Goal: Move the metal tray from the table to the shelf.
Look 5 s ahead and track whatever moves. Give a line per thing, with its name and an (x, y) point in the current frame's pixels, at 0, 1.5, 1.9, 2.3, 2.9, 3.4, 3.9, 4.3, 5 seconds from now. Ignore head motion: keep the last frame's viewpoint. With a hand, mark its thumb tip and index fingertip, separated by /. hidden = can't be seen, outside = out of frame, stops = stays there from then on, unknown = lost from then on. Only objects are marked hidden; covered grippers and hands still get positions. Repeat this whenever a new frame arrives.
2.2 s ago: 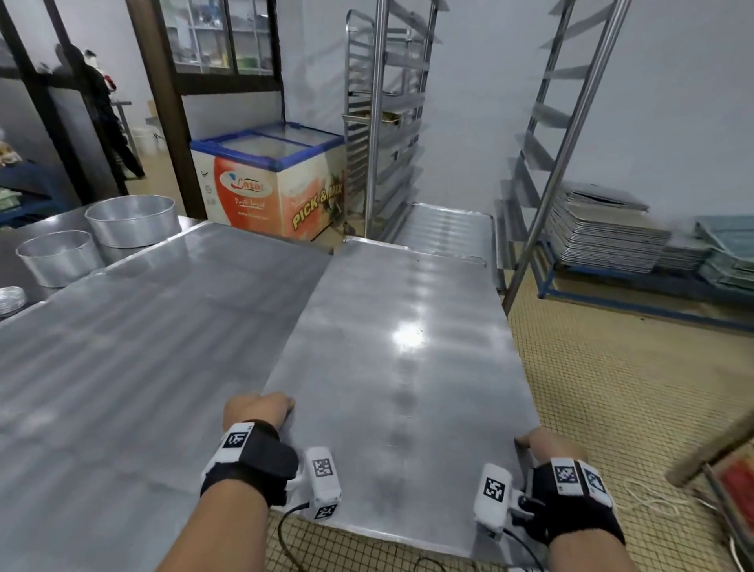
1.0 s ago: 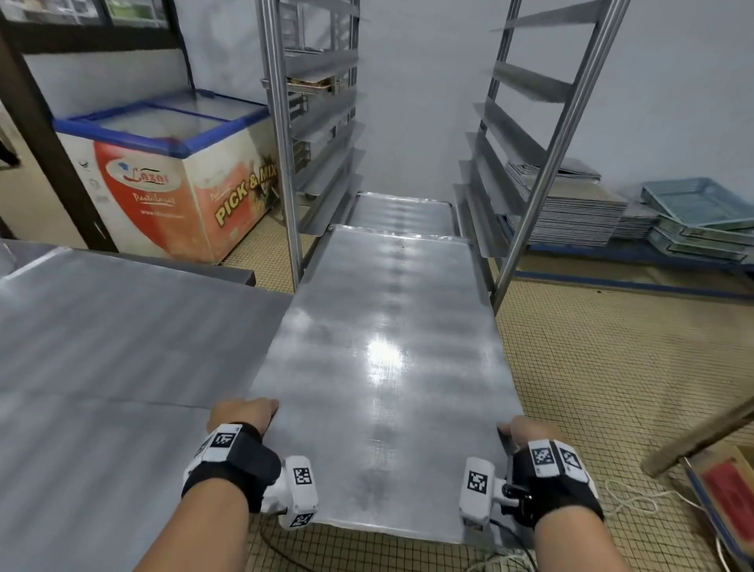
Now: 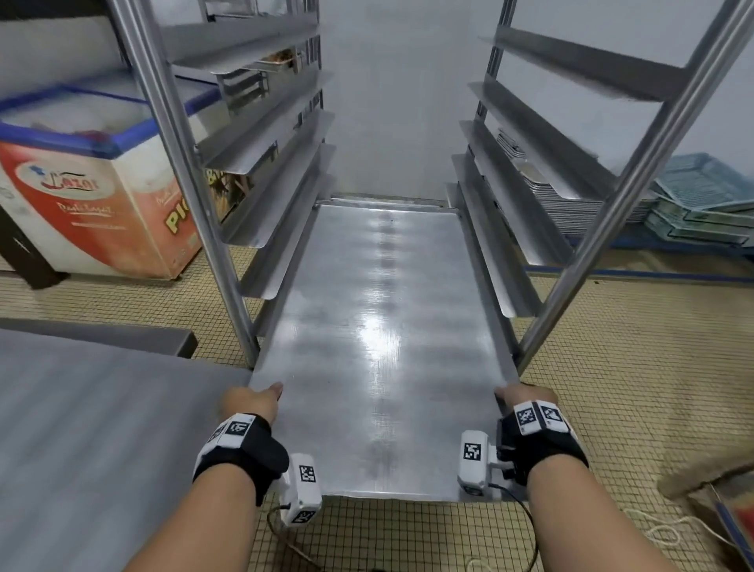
flat metal baking tray: (383, 318) (390, 291) (396, 258) (399, 238) (398, 237) (399, 255) (370, 295) hidden hidden
left hand: (283, 383)/(256, 398) (288, 416)/(324, 355) (303, 381)/(332, 325) (307, 349)/(334, 305) (321, 345)/(328, 302) (268, 415)/(261, 388) outside outside unknown
right hand: (506, 385)/(504, 392) (458, 429)/(440, 373) (451, 381)/(437, 339) (448, 353)/(434, 317) (448, 333)/(433, 304) (396, 371)/(395, 345) (160, 539)/(178, 522) outside outside

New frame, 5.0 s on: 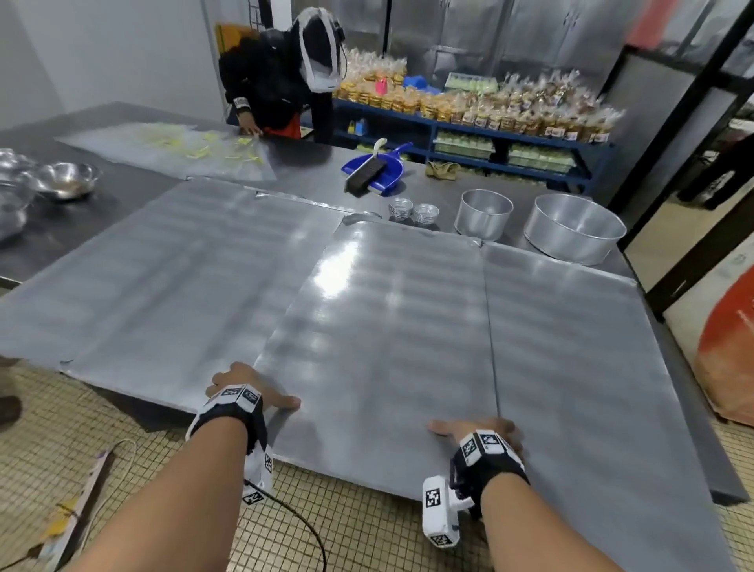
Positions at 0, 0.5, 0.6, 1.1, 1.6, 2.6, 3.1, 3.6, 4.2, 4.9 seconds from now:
flat metal baking tray: (389, 336) (325, 333) (303, 331) (211, 315) (211, 293) (230, 277) (199, 280) (163, 283) (178, 368) outside
flat metal baking tray: (218, 289) (218, 289) (221, 279) (241, 200) (243, 190) hidden hidden hidden hidden hidden
right hand: (433, 433)/(509, 437) (371, 422)/(456, 431) (346, 419)/(433, 429) (265, 398)/(349, 410) (254, 371)/(321, 383) (278, 344)/(300, 369) unknown

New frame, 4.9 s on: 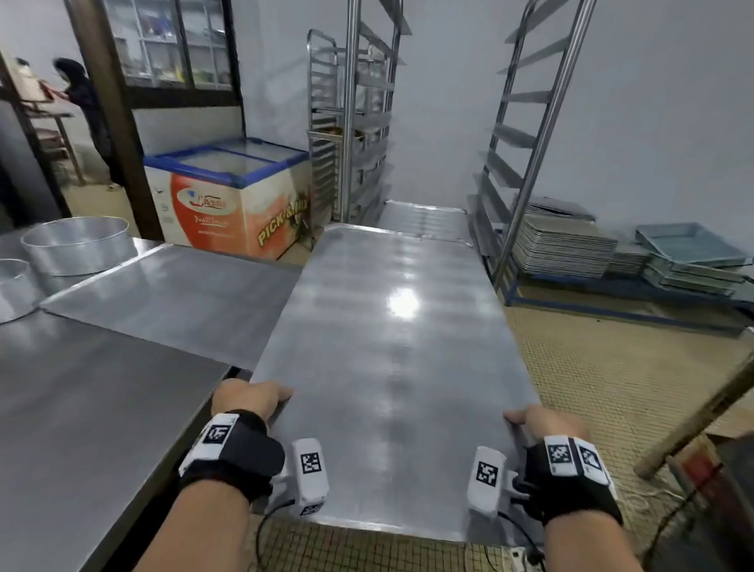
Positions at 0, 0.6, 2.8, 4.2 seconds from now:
flat metal baking tray: (395, 348) (422, 310) (425, 210) (430, 196)
left hand: (292, 395)/(274, 401) (335, 343)/(312, 352) (373, 228)/(359, 228) (395, 246)/(409, 227)
right hand: (506, 419)/(524, 427) (505, 375)/(516, 381) (479, 241)/(490, 247) (454, 257)/(451, 231)

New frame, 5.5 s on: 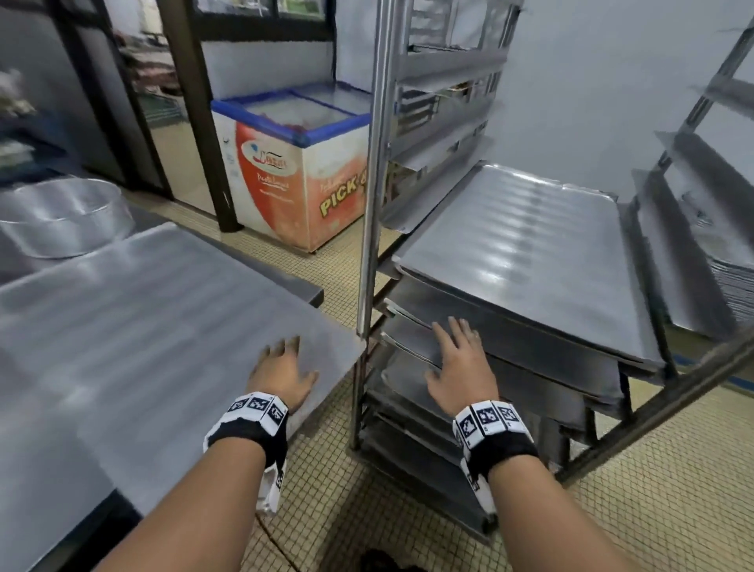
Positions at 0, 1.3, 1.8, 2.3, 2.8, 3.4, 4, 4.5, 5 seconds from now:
flat metal baking tray: (165, 342) (181, 392) outside outside outside hidden hidden hidden hidden
left hand: (316, 365)/(292, 340) (242, 553)/outside outside unknown
right hand: (430, 363)/(436, 318) (304, 431)/(326, 345) outside/(261, 429) outside/(166, 564) outside outside unknown

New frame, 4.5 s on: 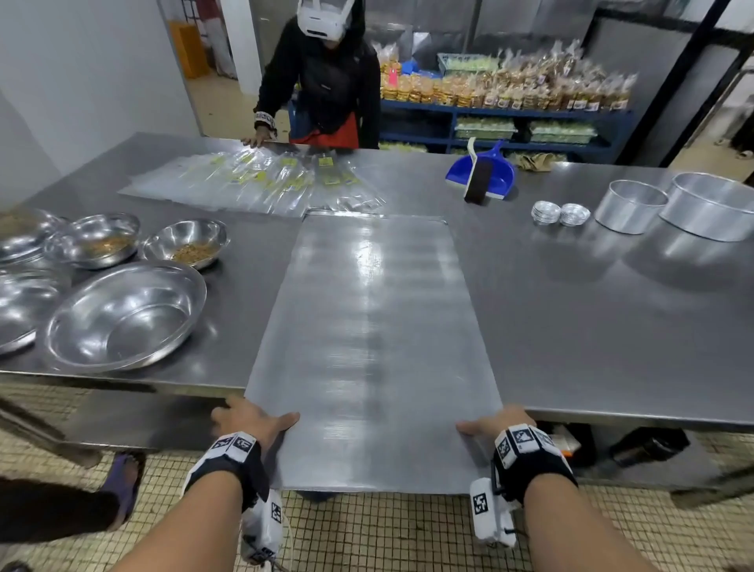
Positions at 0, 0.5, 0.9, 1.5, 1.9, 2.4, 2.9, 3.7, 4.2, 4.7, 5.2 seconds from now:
flat metal baking tray: (375, 336) (384, 369) (401, 430) (405, 436) (474, 461) outside outside outside outside outside outside
flat metal baking tray: (375, 336) (384, 368) hidden hidden hidden hidden hidden hidden hidden hidden hidden
left hand: (298, 418)/(233, 409) (302, 473)/(269, 464) (305, 514)/(260, 523) (305, 476)/(270, 485) (355, 460)/(322, 455) (553, 411)/(537, 406) outside outside outside outside outside
right hand: (460, 429)/(495, 431) (479, 484)/(508, 468) (500, 564)/(530, 554) (501, 496)/(535, 511) (603, 552)/outside outside unknown

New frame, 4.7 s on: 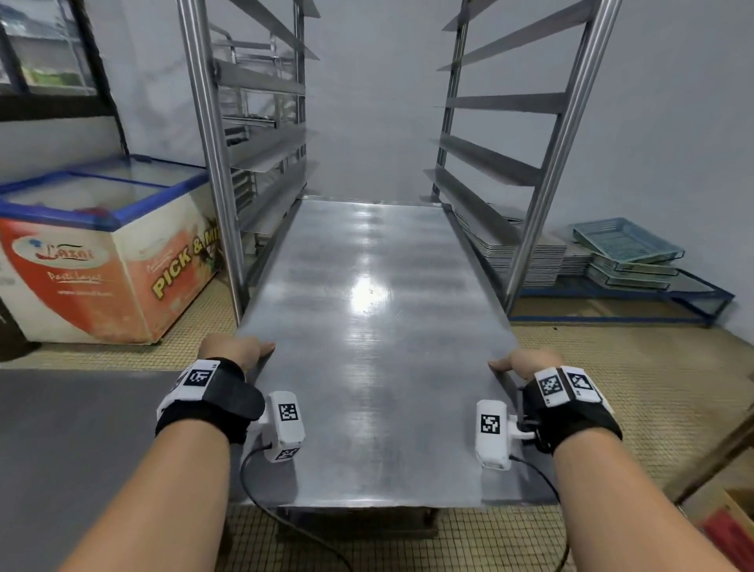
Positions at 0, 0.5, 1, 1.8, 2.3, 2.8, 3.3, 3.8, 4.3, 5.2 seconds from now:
flat metal baking tray: (375, 318) (372, 294) (375, 286) (373, 284) (375, 278) (378, 253) (378, 233) (380, 229) (375, 221) (375, 221)
left hand: (273, 345)/(238, 353) (282, 308)/(252, 307) (286, 286)/(258, 288) (343, 422)/(340, 335) (315, 391)/(334, 333) (327, 332)/(349, 287) (329, 293)/(352, 261) (337, 285)/(353, 250) (315, 228)/(298, 213) (238, 174)/(223, 180)
right hand: (492, 368)/(515, 371) (474, 320)/(495, 326) (475, 301)/(492, 306) (421, 424)/(429, 332) (452, 409)/(433, 359) (444, 337)/(429, 312) (429, 305)/(421, 284) (422, 286)/(417, 271) (454, 247)/(465, 245) (526, 206)/(539, 208)

